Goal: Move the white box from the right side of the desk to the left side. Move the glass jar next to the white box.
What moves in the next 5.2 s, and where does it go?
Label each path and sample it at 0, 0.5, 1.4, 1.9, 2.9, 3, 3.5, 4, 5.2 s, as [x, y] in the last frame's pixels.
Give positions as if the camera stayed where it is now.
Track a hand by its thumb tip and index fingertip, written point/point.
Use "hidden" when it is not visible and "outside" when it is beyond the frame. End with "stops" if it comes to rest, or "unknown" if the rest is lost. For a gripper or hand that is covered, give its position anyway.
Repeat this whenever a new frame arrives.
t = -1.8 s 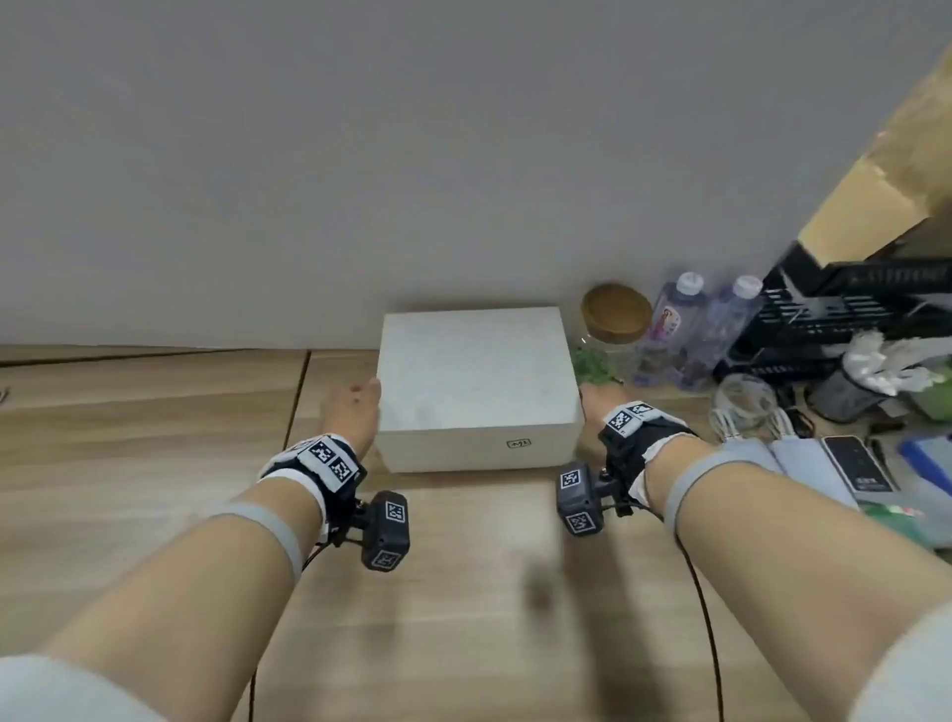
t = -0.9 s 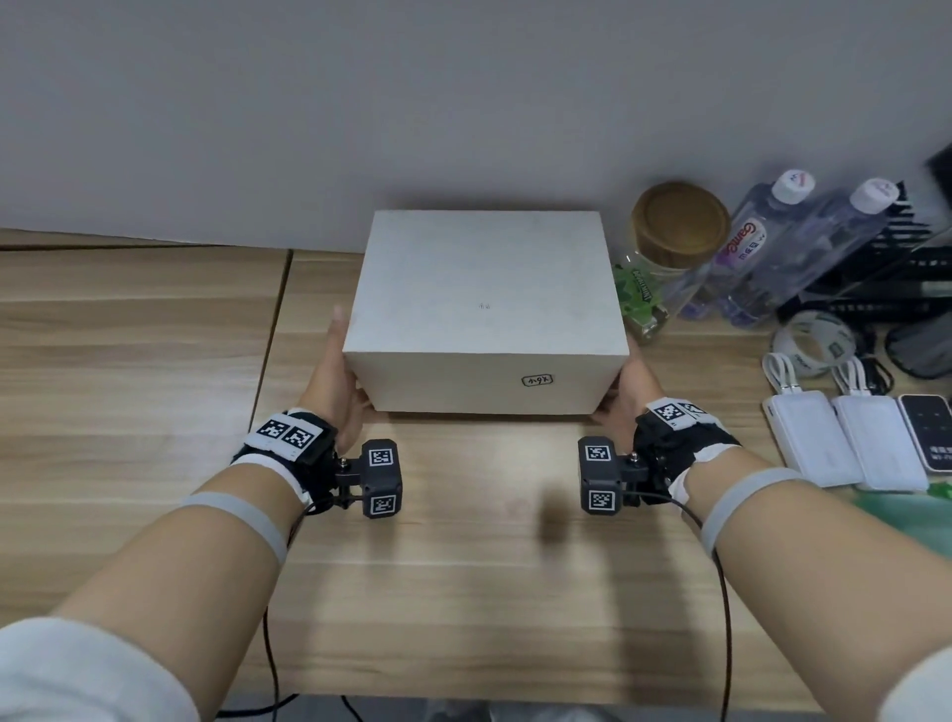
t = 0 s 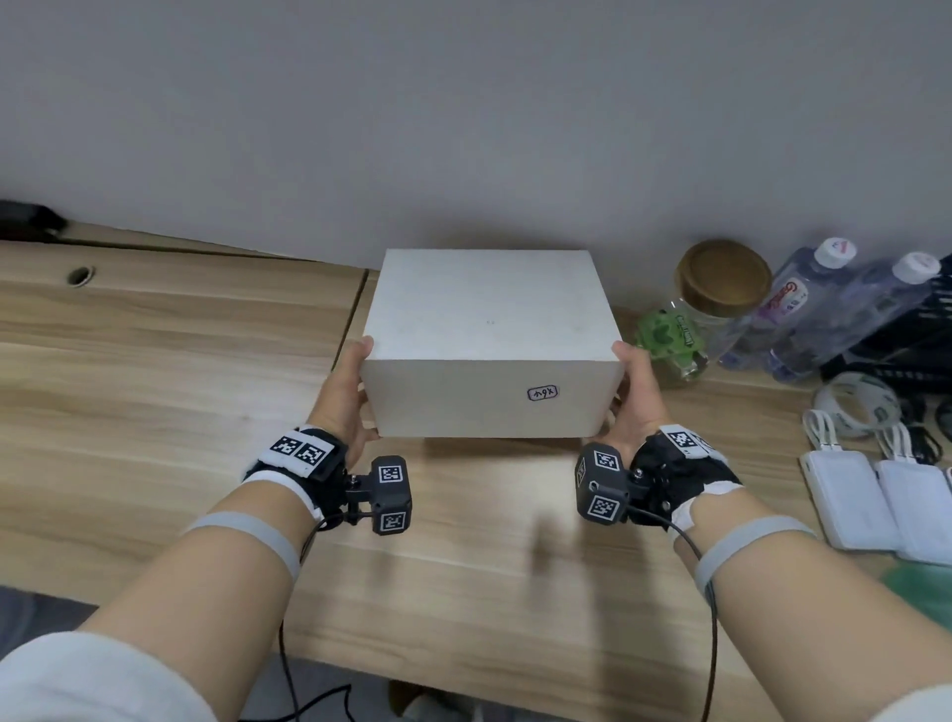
large white box: [491, 341] [199, 372] outside outside outside outside outside outside outside
left hand: [371, 338]/[389, 346] outside/[56, 416] outside outside outside outside outside [11, 273]/[44, 264] [746, 379]/[689, 320]
right hand: [606, 342]/[593, 363] [282, 350]/[294, 372] outside outside outside outside outside [133, 307]/[146, 297] [814, 480]/[789, 467]

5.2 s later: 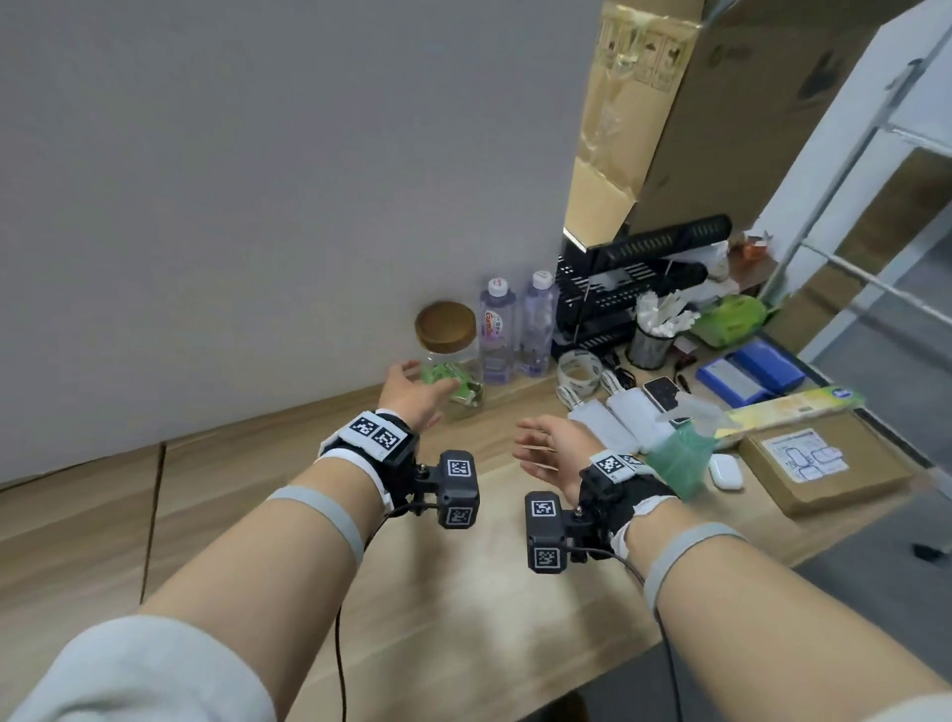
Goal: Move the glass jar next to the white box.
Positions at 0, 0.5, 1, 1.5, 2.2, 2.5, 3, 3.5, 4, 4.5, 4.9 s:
glass jar with wooden lid: [449, 354] [458, 350] [451, 365] [368, 457] outside outside outside outside outside outside outside
left hand: [463, 382]/[422, 361] [482, 337]/[424, 306] [474, 357]/[418, 319] [348, 427]/[278, 443] outside outside outside outside outside outside outside
right hand: [530, 424]/[515, 425] [523, 379]/[514, 384] [515, 398]/[504, 405] [425, 425]/[422, 449] outside outside outside outside outside outside outside

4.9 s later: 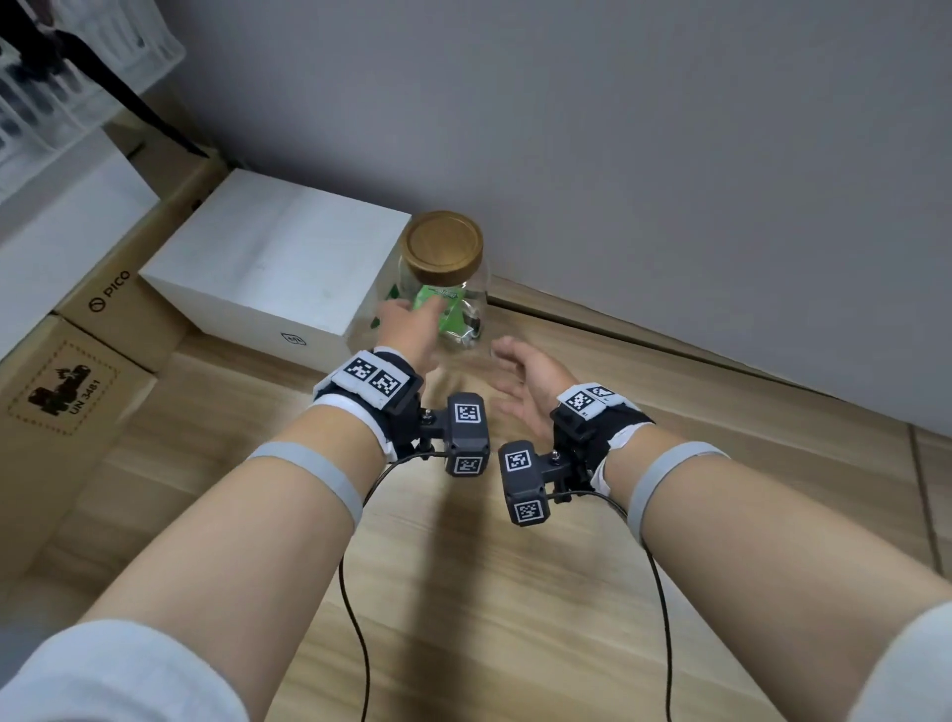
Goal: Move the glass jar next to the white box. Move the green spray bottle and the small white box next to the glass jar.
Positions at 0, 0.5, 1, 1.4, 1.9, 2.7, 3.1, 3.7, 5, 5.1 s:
green spray bottle: outside outside outside outside outside outside outside outside outside [614, 700]
small white earbud case: outside outside outside outside outside outside outside outside [722, 579] [687, 557]
left hand: [449, 298]/[419, 301] [819, 432]/[811, 445] outside outside outside outside outside outside outside/[608, 686] [672, 679]/[542, 619]
right hand: [500, 343]/[493, 346] [873, 487]/[817, 481] outside outside outside outside outside outside [768, 602]/[750, 592] [722, 570]/[712, 566]

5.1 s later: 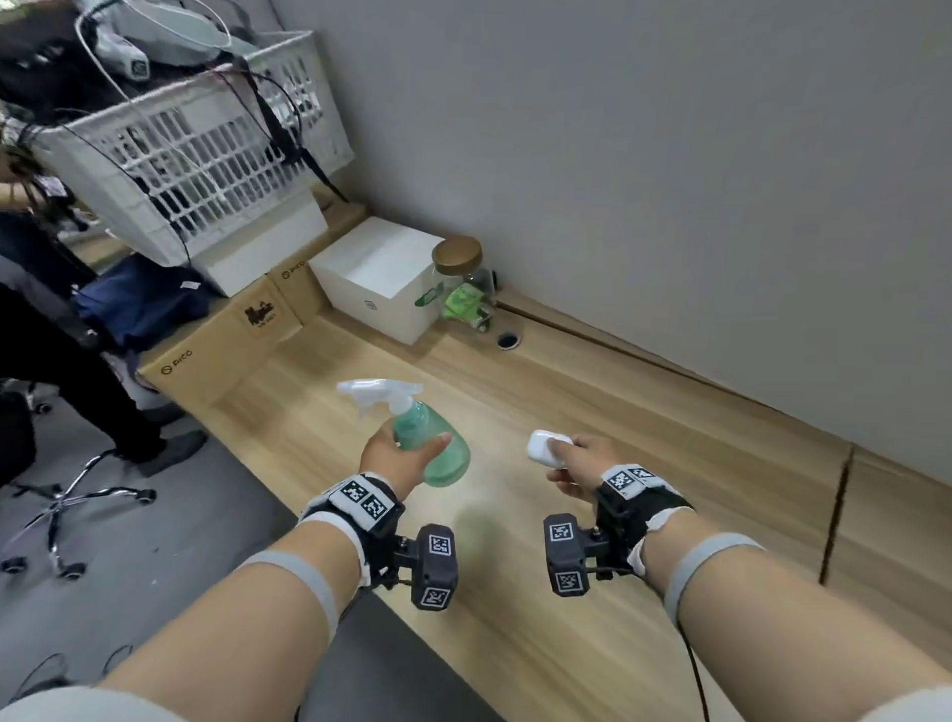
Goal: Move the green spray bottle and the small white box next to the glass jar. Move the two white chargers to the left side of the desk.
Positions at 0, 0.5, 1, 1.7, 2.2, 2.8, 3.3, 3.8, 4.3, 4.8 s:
green spray bottle: [424, 436] [426, 360] [431, 330] [433, 325] stops
small white earbud case: [547, 448] [506, 421] [474, 381] [466, 352] stops
left hand: [454, 432]/[422, 425] [435, 356]/[414, 352] [436, 335]/[421, 325] [430, 335]/[417, 337] [560, 378]/[558, 382] outside unknown
right hand: [550, 441]/[553, 446] [504, 413]/[512, 414] [471, 378]/[474, 384] [464, 361]/[473, 357] [609, 417]/[606, 419] unknown

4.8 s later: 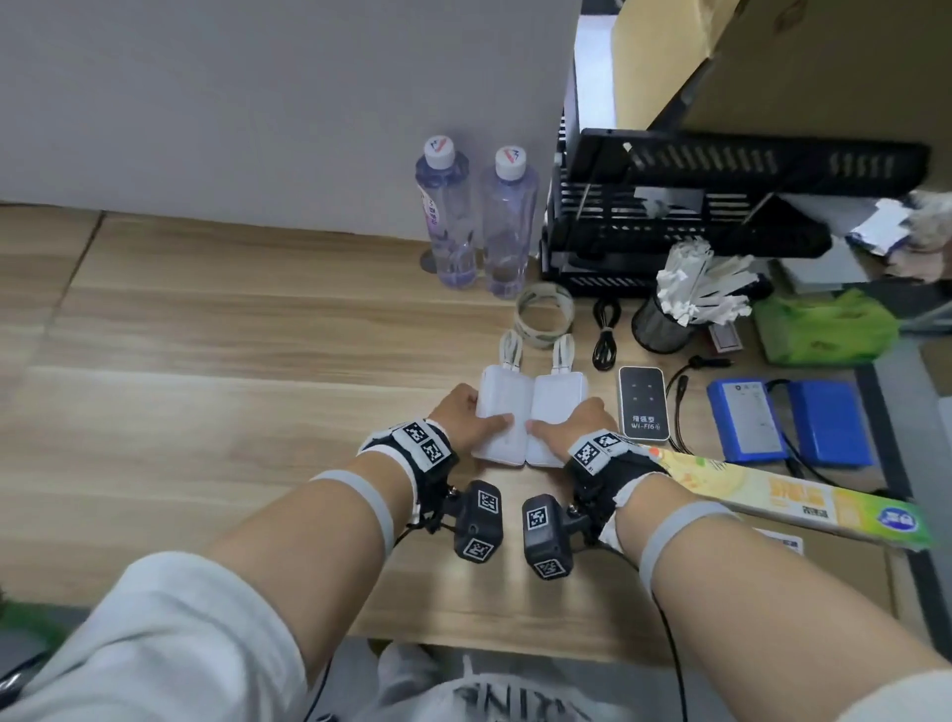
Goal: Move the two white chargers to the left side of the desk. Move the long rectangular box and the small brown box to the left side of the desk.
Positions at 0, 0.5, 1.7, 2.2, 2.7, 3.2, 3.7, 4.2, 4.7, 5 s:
white charger with cable loop: [503, 414] [350, 420] outside outside outside outside outside outside outside outside
white charger with cable loop: [556, 415] [438, 423] outside outside outside outside outside outside outside outside
left hand: [510, 416]/[482, 408] [343, 417]/[334, 413] outside outside outside outside outside outside outside outside
right hand: [531, 424]/[584, 416] [412, 423]/[449, 415] outside outside outside outside outside outside outside outside

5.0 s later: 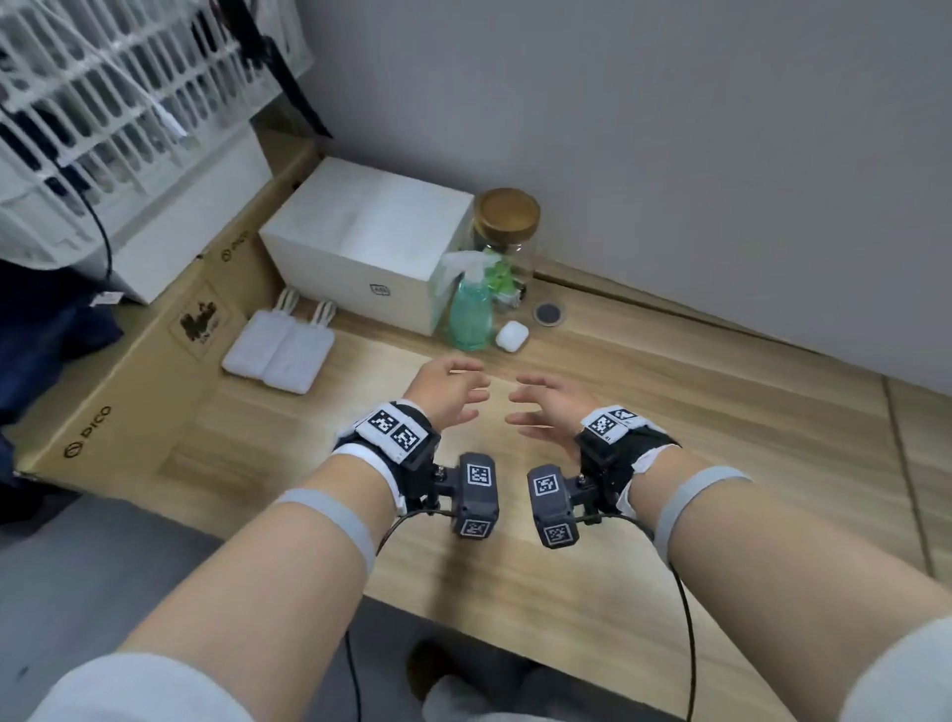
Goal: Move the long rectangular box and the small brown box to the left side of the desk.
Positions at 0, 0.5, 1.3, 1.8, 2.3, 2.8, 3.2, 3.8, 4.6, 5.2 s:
small brown cardboard box with label: hidden hidden outside outside outside outside outside outside outside [773, 588]
left hand: [484, 377]/[487, 370] outside outside outside outside outside outside outside outside outside
right hand: [518, 393]/[512, 380] outside outside outside outside outside outside outside outside [899, 586]/[891, 596]

